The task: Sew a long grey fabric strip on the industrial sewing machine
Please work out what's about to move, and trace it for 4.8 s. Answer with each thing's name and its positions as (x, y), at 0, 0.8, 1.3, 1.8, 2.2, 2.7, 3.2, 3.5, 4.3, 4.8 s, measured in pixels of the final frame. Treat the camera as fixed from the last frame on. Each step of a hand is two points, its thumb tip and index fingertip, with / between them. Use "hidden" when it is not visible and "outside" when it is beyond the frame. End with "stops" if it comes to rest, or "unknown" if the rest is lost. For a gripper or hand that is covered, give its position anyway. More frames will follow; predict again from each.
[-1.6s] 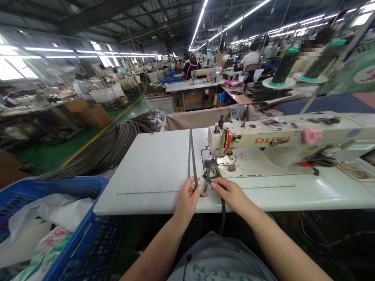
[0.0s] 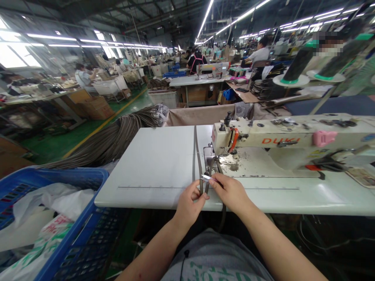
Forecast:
long grey fabric strip: (206, 187) (207, 188) (221, 181) (222, 189) (222, 189) (222, 189) (218, 194) (222, 195) (229, 199) (227, 195)
pink thread snips: (207, 179) (208, 179) (229, 174) (263, 177) stops
left hand: (207, 193)/(203, 181) (207, 195)/(205, 186) (171, 154)/(174, 150) (208, 166)/(208, 155) (177, 149)/(171, 140) (180, 152)/(179, 153) (188, 158)/(188, 157) (198, 170)/(204, 167) (220, 179)/(223, 170) (220, 177)/(224, 170)
right hand: (210, 180)/(213, 186) (210, 180)/(212, 185) (232, 176)/(233, 183) (265, 178)/(264, 172) (295, 166)/(295, 158) (296, 129)/(289, 125) (227, 233)/(224, 217) (230, 229)/(227, 230) (243, 244)/(239, 270) (239, 238)/(235, 262)

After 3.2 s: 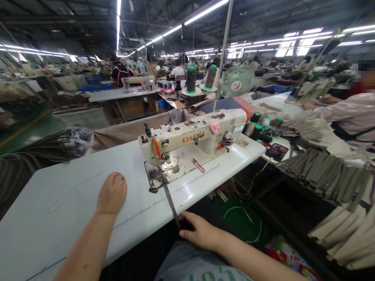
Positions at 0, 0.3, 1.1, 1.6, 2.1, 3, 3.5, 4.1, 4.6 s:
long grey fabric strip: (170, 200) (174, 199) (178, 200) (176, 197) (176, 197) (174, 199) (177, 199) (177, 197) (176, 195)
left hand: (125, 181)/(125, 179) (139, 188)/(145, 182) (165, 186)/(166, 176) (165, 184)/(166, 175) stops
right hand: (182, 234)/(177, 220) (183, 228)/(182, 231) (189, 236)/(193, 262) (186, 232)/(190, 257) (184, 236)/(186, 248) (177, 243)/(182, 250) (183, 223)/(187, 240) unknown

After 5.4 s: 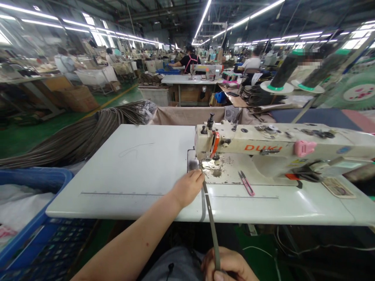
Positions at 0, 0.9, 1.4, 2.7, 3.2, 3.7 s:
long grey fabric strip: (209, 205) (209, 201) (208, 202) (210, 223) (208, 210) (209, 204)
right hand: (214, 275)/outside (216, 254)/(210, 274) (212, 252)/(207, 250) outside outside unknown

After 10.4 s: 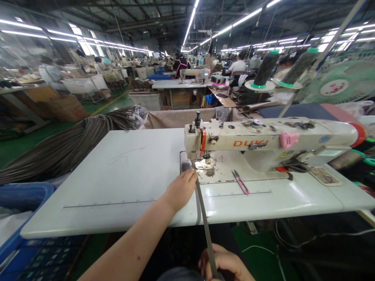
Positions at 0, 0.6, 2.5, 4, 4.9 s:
right hand: outside (194, 280)/outside unknown

